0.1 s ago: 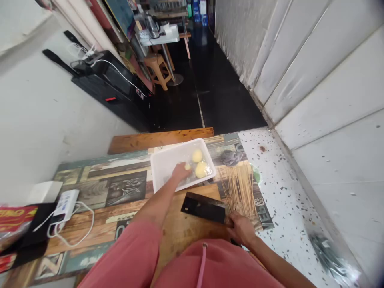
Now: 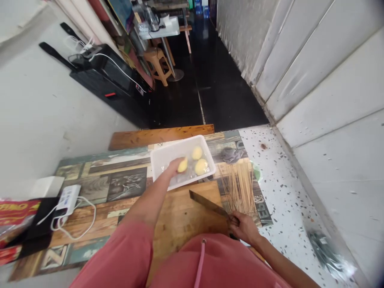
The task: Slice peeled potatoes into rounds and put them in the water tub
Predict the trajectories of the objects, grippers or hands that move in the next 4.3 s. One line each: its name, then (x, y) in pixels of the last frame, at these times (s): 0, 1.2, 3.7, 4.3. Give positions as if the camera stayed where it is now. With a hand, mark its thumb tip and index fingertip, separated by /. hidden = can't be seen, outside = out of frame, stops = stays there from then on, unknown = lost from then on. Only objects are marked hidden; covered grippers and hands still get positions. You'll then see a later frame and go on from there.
right hand: (234, 224)/(234, 225) (227, 217)/(225, 214) (228, 223)/(221, 218) (230, 221)/(223, 218)

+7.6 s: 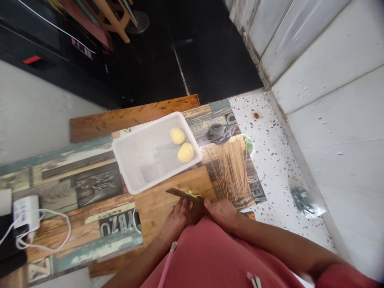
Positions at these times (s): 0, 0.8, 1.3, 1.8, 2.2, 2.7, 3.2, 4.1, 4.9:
dark cleaver: (189, 197) (197, 204) (200, 202) (212, 189) (218, 188) (200, 203) (199, 207) (198, 205) (194, 201)
peeled potato: (190, 198) (190, 199) (191, 205) (188, 208) (188, 208) (189, 202) (187, 198) (187, 195) (189, 199)
small potato end slices: hidden (196, 191) (196, 191) (198, 187) (188, 180) (161, 160) stops
left hand: (184, 212)/(192, 200) (181, 214)/(189, 207) (184, 212)/(188, 202) (200, 192)/(202, 190) (193, 186)/(193, 186) (184, 215)/(188, 206) (185, 216)/(190, 210) (182, 217)/(191, 206) (181, 214)/(188, 207)
right hand: (210, 207)/(208, 206) (222, 216)/(218, 216) (225, 218)/(221, 218) (234, 211)/(230, 208) (236, 212)/(233, 207) (225, 216)/(221, 214) (224, 219)/(219, 215) (224, 216)/(219, 215) (218, 211)/(215, 211)

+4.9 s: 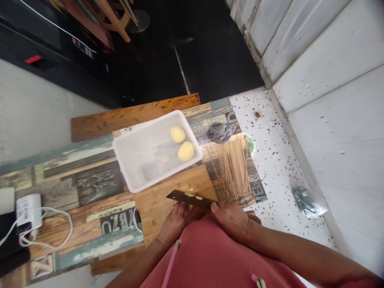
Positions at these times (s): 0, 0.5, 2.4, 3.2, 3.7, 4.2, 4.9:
dark cleaver: (194, 200) (200, 205) (191, 200) (198, 207) (193, 201) (194, 204) (197, 206)
thin potato rounds: hidden hidden hidden (199, 205) (191, 198) (189, 198) (192, 201)
right hand: (218, 210)/(215, 210) (226, 216)/(223, 216) (215, 210)/(213, 210) (225, 219)/(222, 221) (217, 211)/(213, 211) (220, 214)/(217, 213) (222, 217)/(219, 218)

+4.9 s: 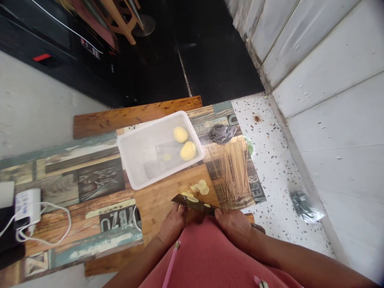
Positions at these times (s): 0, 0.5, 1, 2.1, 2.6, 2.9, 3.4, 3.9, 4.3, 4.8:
dark cleaver: (197, 205) (193, 198) (198, 207) hidden (198, 207) (198, 201) (198, 195) (200, 209) (200, 208) (195, 204)
thin potato rounds: (193, 199) (192, 197) (197, 204) hidden (196, 205) (197, 206) (197, 206) (198, 207) (197, 206) (196, 204)
right hand: (222, 216)/(219, 217) (214, 207)/(212, 207) (223, 220)/(221, 222) unknown

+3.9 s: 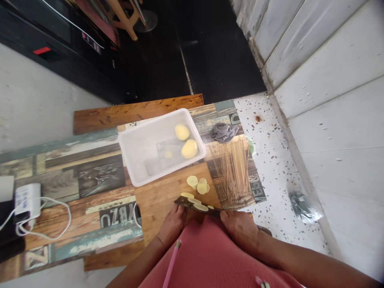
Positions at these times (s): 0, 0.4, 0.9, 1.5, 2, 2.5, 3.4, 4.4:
dark cleaver: (201, 207) (200, 206) (196, 202) (188, 197) (177, 157) (183, 158) (188, 168) (235, 173)
peeled potato: (187, 196) (188, 196) (188, 196) (186, 201) (184, 206) stops
thin potato rounds: (199, 205) (198, 205) (196, 202) (191, 198) (172, 155) (171, 152) (155, 154) (148, 153)
left hand: (183, 213)/(188, 209) (183, 212)/(188, 208) (183, 211)/(191, 205) (184, 211)/(188, 205) (178, 185)/(184, 172) (149, 148)/(151, 146) (148, 154)/(152, 152) (192, 188)/(194, 178)
right hand: (229, 219)/(225, 222) (228, 217)/(224, 221) (219, 212)/(217, 214) (215, 204)/(212, 202) (197, 161)/(196, 157) (204, 161)/(201, 157) (216, 168)/(207, 164) (256, 190)/(253, 181)

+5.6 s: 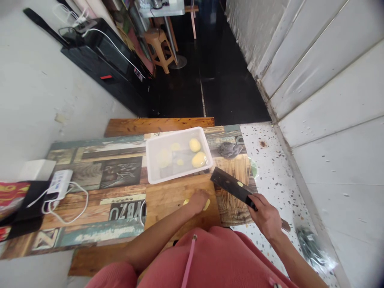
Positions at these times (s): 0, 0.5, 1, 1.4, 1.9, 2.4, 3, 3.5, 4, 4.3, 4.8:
dark cleaver: (235, 187) (232, 187) (227, 192) (200, 213) (200, 216) (200, 215) (200, 215) (200, 213) (194, 207) (191, 203) (198, 213)
small pile of potato rounds: (206, 203) (187, 167) (175, 146) stops
left hand: (204, 200)/(208, 200) (185, 170)/(183, 165) (187, 216)/(190, 209) (186, 219)/(192, 214) (186, 221)/(188, 218) (186, 221)/(189, 218) (185, 221)/(189, 218) (186, 218)/(190, 214) (184, 219)/(192, 212) (185, 218)/(193, 210) (186, 220)/(190, 216)
right hand: (251, 203)/(248, 196) (250, 203)/(246, 196) (242, 206)/(236, 199) (222, 226)/(216, 219) (221, 231)/(219, 229) (222, 231)/(219, 229) (222, 230)/(220, 229) (221, 226)/(219, 227) (213, 218)/(211, 219) (209, 215)/(208, 216) (218, 225)/(217, 228)

